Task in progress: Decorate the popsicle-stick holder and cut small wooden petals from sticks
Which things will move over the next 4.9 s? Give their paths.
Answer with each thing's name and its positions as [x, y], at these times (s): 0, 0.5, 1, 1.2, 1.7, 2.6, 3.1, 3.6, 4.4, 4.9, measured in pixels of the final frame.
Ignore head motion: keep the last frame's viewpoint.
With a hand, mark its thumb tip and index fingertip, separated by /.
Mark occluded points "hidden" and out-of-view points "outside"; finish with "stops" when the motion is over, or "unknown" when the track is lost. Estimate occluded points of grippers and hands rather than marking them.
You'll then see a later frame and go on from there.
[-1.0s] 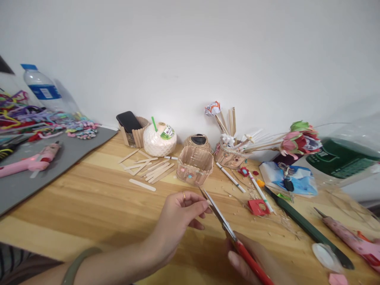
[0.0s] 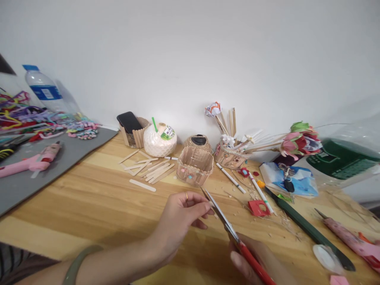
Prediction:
red and yellow scissors: [236, 240] [236, 241] [236, 240] [235, 240] [235, 240] [254, 229] [254, 231] [255, 230] [260, 235] [267, 233]
small wooden petal: [211, 207] [211, 208] [208, 207] [205, 204] [205, 204] [198, 224] [193, 215] stops
small wooden petal: hidden hidden hidden hidden hidden [216, 215] [216, 215] [216, 215] [218, 217] [230, 215]
left hand: [215, 203]/[214, 208] [214, 205]/[211, 209] [212, 206]/[210, 210] [208, 205]/[208, 209] [207, 204]/[207, 206] [195, 223]/[196, 226] [187, 213]/[192, 218] [182, 200]/[185, 204] [212, 213]/[217, 218] [230, 216]/[224, 213]
right hand: [228, 250]/[236, 267] [221, 250]/[240, 269] [217, 256]/[243, 268] [219, 256]/[239, 269] [219, 254]/[239, 270] [239, 229]/[256, 257] [245, 231]/[256, 257] [247, 232]/[258, 257] [240, 233]/[264, 258] [243, 238]/[254, 248]

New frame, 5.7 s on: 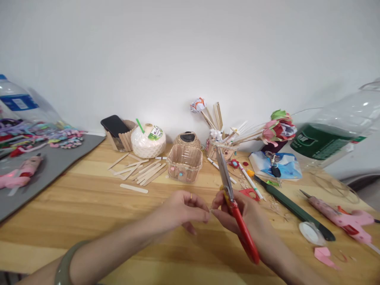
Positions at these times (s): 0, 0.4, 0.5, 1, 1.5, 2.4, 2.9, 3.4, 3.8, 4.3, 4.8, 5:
red and yellow scissors: [233, 205] [231, 203] [230, 202] [225, 202] [221, 187] [219, 191] [223, 209] [219, 210] stops
small wooden petal: [210, 211] [207, 204] [206, 204] [205, 204] [202, 193] [201, 198] [196, 175] stops
left hand: [212, 219]/[208, 217] [208, 201]/[205, 205] [207, 201]/[204, 205] [203, 201]/[206, 207] [198, 192]/[205, 196] [202, 194]/[199, 197] [197, 176]/[195, 177] stops
right hand: [209, 211]/[215, 209] [206, 207]/[212, 205] [206, 206]/[211, 204] [206, 205]/[209, 203] [201, 194]/[207, 193] [200, 201]/[207, 202] [207, 216]/[213, 227] [200, 217]/[206, 224] [198, 215]/[206, 223] [199, 213]/[212, 224] [200, 212]/[216, 224] [200, 213]/[216, 224]

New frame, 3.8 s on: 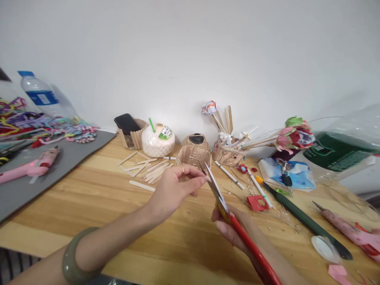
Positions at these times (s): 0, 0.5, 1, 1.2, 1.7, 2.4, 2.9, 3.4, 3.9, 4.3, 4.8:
red and yellow scissors: [229, 215] [228, 213] [229, 214] [229, 213] [228, 213] [228, 213] [229, 213] [228, 214] [228, 217] [232, 211] [246, 213]
small wooden petal: [208, 178] [208, 178] [209, 179] [208, 179] [207, 178] [207, 178] [206, 179] [204, 180] [201, 183] [205, 186] [185, 214]
left hand: [208, 179]/[205, 182] [209, 178]/[207, 181] [210, 179]/[208, 182] [209, 180]/[207, 181] [207, 179]/[207, 180] [208, 178]/[208, 180] [208, 180]/[207, 182] [206, 180]/[205, 181] [205, 182]/[203, 185] [206, 185]/[204, 188] [184, 212]/[185, 216]
right hand: [211, 218]/[215, 227] [211, 216]/[221, 229] [211, 216]/[226, 229] [210, 216]/[225, 229] [209, 216]/[223, 229] [209, 213]/[227, 229] [208, 216]/[228, 230] [209, 217]/[230, 232] [210, 220]/[232, 234] [216, 215]/[234, 233] [245, 218]/[247, 214]

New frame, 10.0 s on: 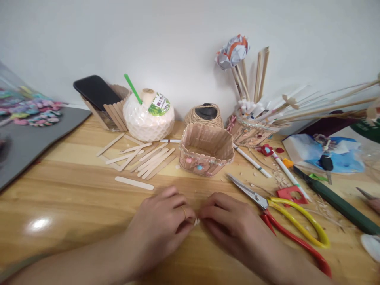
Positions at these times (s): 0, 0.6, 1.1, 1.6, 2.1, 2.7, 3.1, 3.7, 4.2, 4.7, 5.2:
small wooden petal: hidden hidden hidden hidden hidden hidden [188, 219] hidden hidden hidden [174, 205]
left hand: [193, 217]/[191, 223] [195, 222]/[194, 225] [190, 214]/[194, 223] [191, 215]/[195, 223] [186, 223]/[187, 226] [181, 216]/[185, 222] [184, 210]/[186, 216] [188, 216]/[187, 221] [190, 218]/[191, 223] [183, 205]/[188, 213] [165, 181]/[170, 187]
right hand: [207, 217]/[199, 224] [204, 220]/[199, 226] [206, 221]/[199, 226] [206, 220]/[199, 224] [206, 221]/[196, 222] [203, 224]/[199, 232] [204, 223]/[200, 229] [201, 222]/[197, 229] [200, 221]/[196, 227] [203, 221]/[196, 227] [203, 217]/[195, 222]

